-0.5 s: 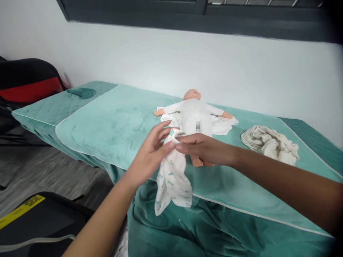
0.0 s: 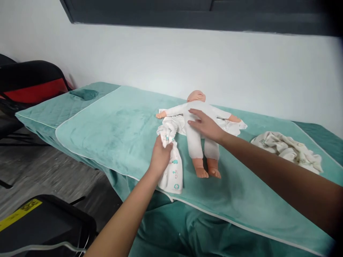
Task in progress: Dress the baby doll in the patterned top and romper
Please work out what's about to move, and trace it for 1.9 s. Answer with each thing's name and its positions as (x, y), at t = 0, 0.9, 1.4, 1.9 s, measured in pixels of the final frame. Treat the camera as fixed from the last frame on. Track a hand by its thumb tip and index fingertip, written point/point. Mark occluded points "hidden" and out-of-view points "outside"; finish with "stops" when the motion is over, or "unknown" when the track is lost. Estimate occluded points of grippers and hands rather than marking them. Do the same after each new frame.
baby doll: (200, 123) (189, 111) (154, 104) (151, 104)
white baby pants with teal print: (171, 158) (172, 149) stops
left hand: (172, 142)/(169, 133) (188, 113)/(186, 114) (145, 102)/(148, 110) (135, 111)/(134, 108)

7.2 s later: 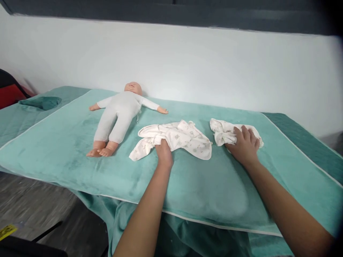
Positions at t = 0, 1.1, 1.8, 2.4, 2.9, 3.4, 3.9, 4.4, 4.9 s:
cream patterned wrap top: (177, 138) (174, 141) (179, 136) (179, 137) (160, 85) (186, 152) (182, 152) (169, 163) (168, 170)
cream patterned romper: (235, 134) (253, 167) (267, 176) stops
left hand: (166, 135)/(166, 128) (176, 136)/(170, 126) (172, 135)/(173, 139) (174, 135)/(171, 134) unknown
right hand: (225, 141)/(234, 129) (238, 182)/(236, 163) (205, 127)/(205, 124) (180, 144)/(178, 143) (189, 157)/(182, 151) (181, 163)/(185, 168) (236, 155)/(241, 150) (189, 146)/(196, 124) (199, 117)/(196, 137)

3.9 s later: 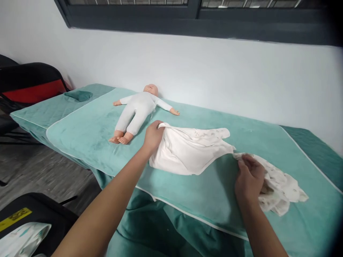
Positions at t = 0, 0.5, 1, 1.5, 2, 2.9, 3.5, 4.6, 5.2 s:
cream patterned wrap top: (188, 149) (175, 149) (174, 150) (170, 147) (199, 147) (188, 147) (189, 141) stops
left hand: (163, 128)/(167, 127) (183, 117)/(184, 118) (186, 112)/(174, 116) (145, 119)/(153, 110) (144, 114)/(144, 111) (177, 129)/(176, 121) (180, 126)/(176, 120) (176, 128)/(177, 124) (179, 127)/(177, 122)
right hand: (240, 160)/(247, 157) (194, 141)/(203, 123) (201, 113)/(199, 130) (221, 126)/(211, 120) (259, 129)/(253, 120) (196, 135)/(199, 126) (195, 131)/(199, 123) stops

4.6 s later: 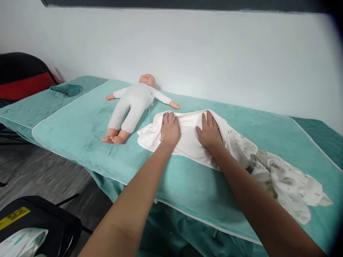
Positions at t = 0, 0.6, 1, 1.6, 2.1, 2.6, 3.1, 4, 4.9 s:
left hand: (177, 123)/(177, 119) (180, 123)/(177, 116) (180, 123)/(176, 117) (180, 125)/(178, 120) (183, 128)/(183, 121) (180, 118)/(177, 112) (179, 121)/(177, 116) (186, 133)/(185, 126) unknown
right hand: (198, 127)/(203, 114) (198, 126)/(202, 114) (199, 125)/(200, 118) (198, 128)/(200, 121) (195, 133)/(197, 124) (191, 123)/(199, 116) (191, 124)/(198, 118) (188, 146)/(191, 134) unknown

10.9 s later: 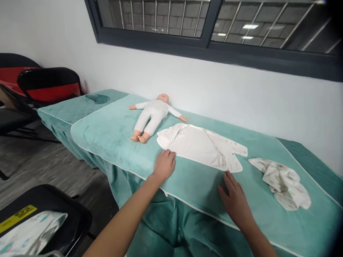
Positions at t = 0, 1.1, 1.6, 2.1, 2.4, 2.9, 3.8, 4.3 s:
baby doll: (155, 112) (154, 115) (185, 127) (202, 143) (202, 142) (206, 146) (208, 149) (207, 149)
cream patterned wrap top: (199, 146) (199, 146) (199, 146) (199, 146) (199, 146) (185, 146) (180, 148) (180, 148)
left hand: (174, 158)/(176, 156) (147, 112)/(150, 111) (181, 123)/(174, 116) (198, 141)/(189, 133) (191, 138)/(189, 135) (184, 134)/(185, 130) (170, 128)/(171, 128) (183, 133)/(182, 134)
right hand: (220, 184)/(221, 171) (159, 101)/(162, 103) (188, 104)/(191, 105) (206, 120)/(211, 119) (184, 124)/(184, 118) (181, 121)/(183, 120) (182, 129)/(184, 129) (183, 129)/(182, 128)

